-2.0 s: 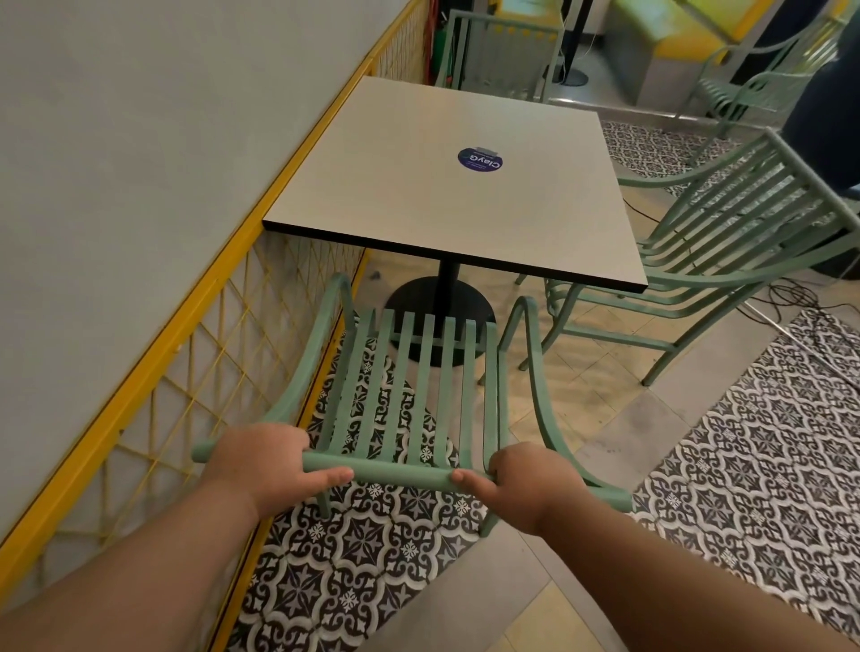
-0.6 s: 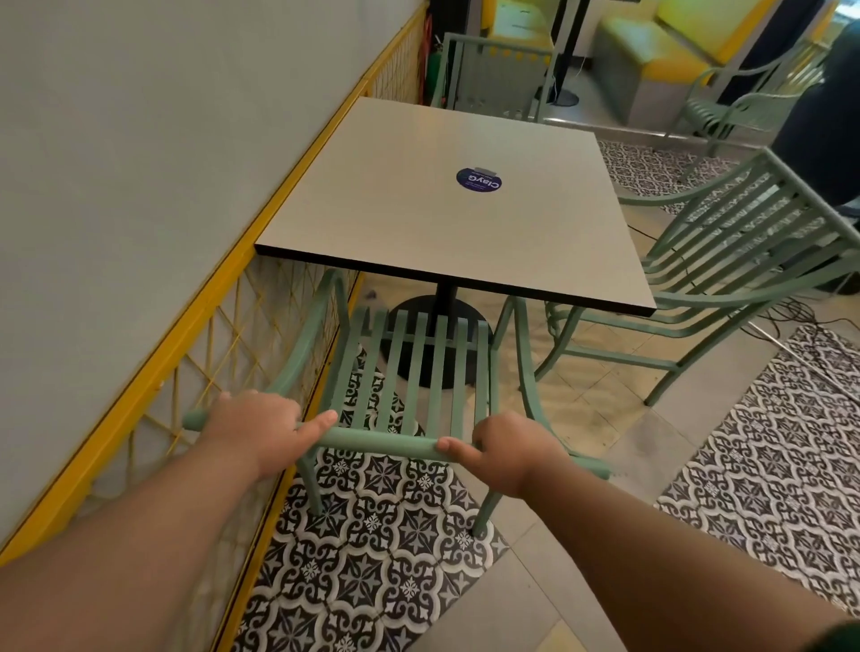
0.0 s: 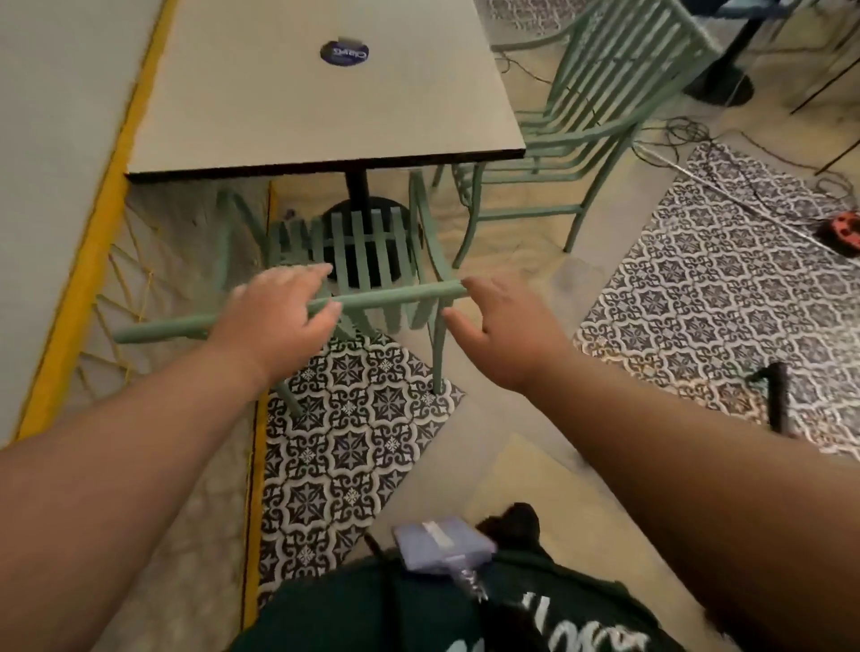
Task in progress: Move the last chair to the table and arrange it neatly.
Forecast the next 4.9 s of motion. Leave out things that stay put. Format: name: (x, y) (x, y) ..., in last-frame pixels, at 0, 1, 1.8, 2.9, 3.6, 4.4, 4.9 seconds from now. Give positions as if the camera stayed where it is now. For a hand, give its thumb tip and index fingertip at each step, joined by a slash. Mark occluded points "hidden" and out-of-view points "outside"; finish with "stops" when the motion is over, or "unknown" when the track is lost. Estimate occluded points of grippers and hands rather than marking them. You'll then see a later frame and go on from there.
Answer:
left hand: (339, 298)/(329, 266) (632, 150)/(618, 137) (724, 39)/(709, 27) outside outside (693, 3)/(670, 29) outside/(664, 43)
right hand: (444, 305)/(457, 294) (723, 183)/(728, 185) (808, 41)/(803, 48) outside outside outside outside

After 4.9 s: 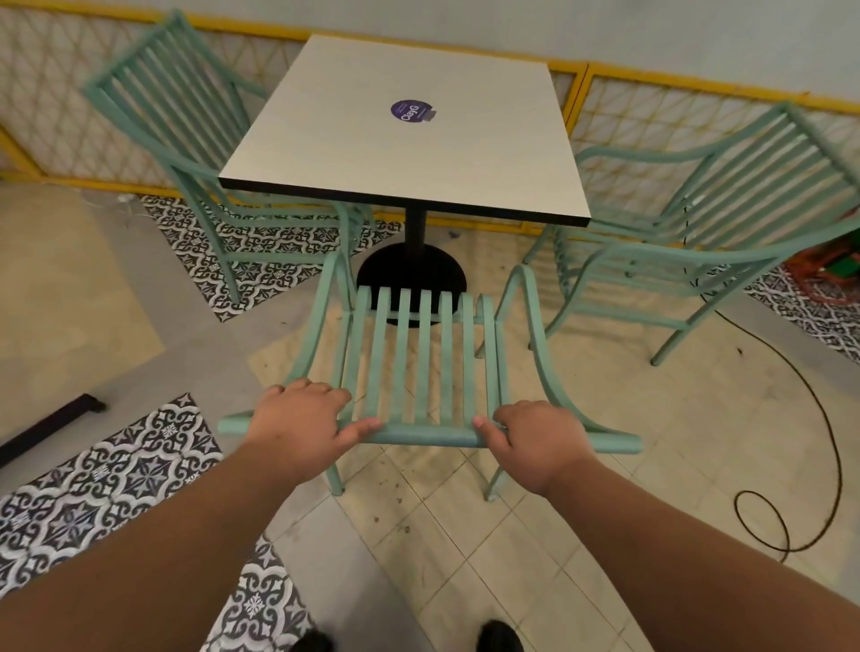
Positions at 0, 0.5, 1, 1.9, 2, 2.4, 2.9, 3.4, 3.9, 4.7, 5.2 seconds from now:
green slatted armchair: (422, 380) (422, 377) (421, 358) (419, 352) (417, 349) (408, 333) (407, 322) (406, 319) (408, 313) (419, 319) (419, 319)
left hand: (378, 419)/(347, 403) (374, 403)/(328, 423) (377, 367)/(334, 390) (394, 384)/(330, 388) (392, 377)/(329, 382) (374, 347)/(315, 354) (370, 324)/(313, 331) (371, 319)/(316, 328) (364, 289)/(342, 238) (540, 326)/(526, 262) outside/(814, 236)
right hand: (477, 417)/(510, 444) (476, 409)/(510, 437) (474, 372)/(505, 401) (459, 384)/(511, 397) (457, 379)/(508, 391) (436, 346)/(490, 363) (428, 325)/(482, 346) (431, 320)/(484, 341) (451, 306)/(486, 282) (683, 379)/(706, 349) outside

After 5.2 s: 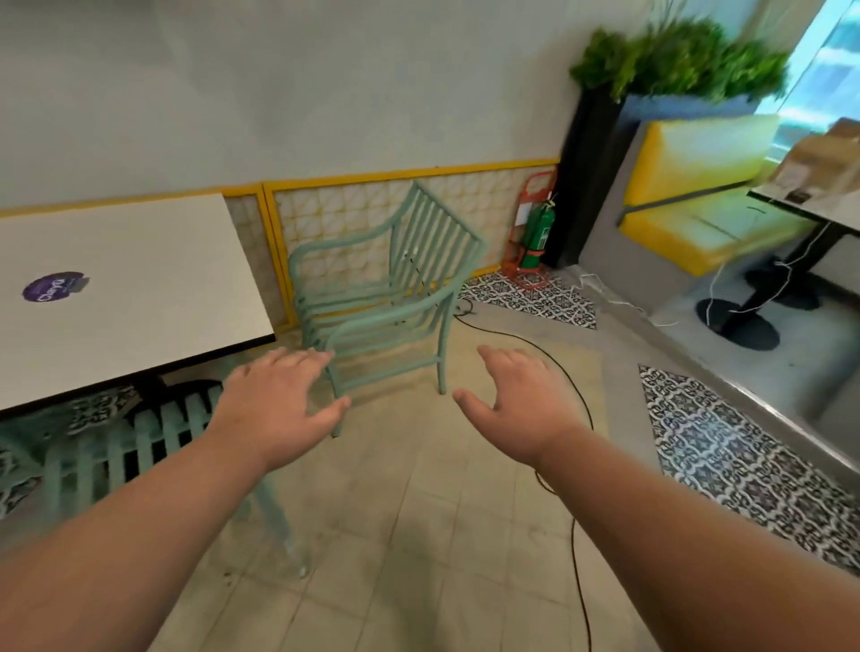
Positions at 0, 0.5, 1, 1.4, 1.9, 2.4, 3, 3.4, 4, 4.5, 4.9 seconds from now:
green slatted armchair: (387, 296) (387, 296) (387, 296) (387, 296) (387, 296) (387, 296) (387, 296) (389, 296) (380, 293) (349, 292) (340, 295)
left hand: (348, 395)/(331, 348) (419, 260)/(407, 232) (490, 207)/(473, 190) (469, 179)/(452, 170) (440, 166)/(416, 161) (438, 185)/(411, 189) (448, 206)/(428, 222) (455, 211)/(455, 241) (449, 205)/(456, 234) (421, 204)/(426, 235) (410, 204)/(415, 235)
right hand: (457, 386)/(481, 346) (495, 268)/(515, 248) (549, 207)/(558, 194) (519, 176)/(522, 165) (479, 165)/(473, 157) (457, 172)/(444, 166) (435, 195)/(416, 200) (443, 197)/(433, 206) (429, 200)/(424, 198) (402, 200)/(398, 198) (391, 200)/(389, 201)

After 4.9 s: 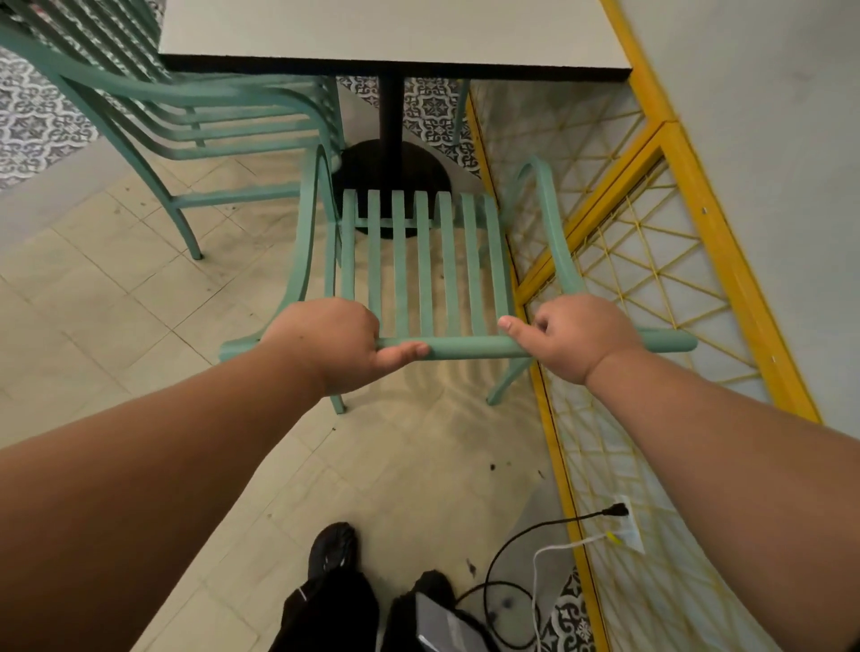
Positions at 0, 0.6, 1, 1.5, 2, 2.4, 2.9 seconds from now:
green slatted armchair: (425, 285) (428, 283) (430, 284) (434, 262) (438, 242) (441, 230) (443, 230)
left hand: (431, 353)/(357, 363) (422, 330)/(381, 311) (444, 348)/(370, 351) (459, 308)/(375, 322) (475, 269)/(390, 290) (483, 250)/(400, 277) (476, 234)/(407, 267)
right hand: (502, 322)/(556, 351) (510, 326)/(526, 313) (516, 339)/(560, 348) (521, 301)/(566, 315) (532, 260)/(575, 280) (540, 237)/(578, 259) (541, 234)/(583, 256)

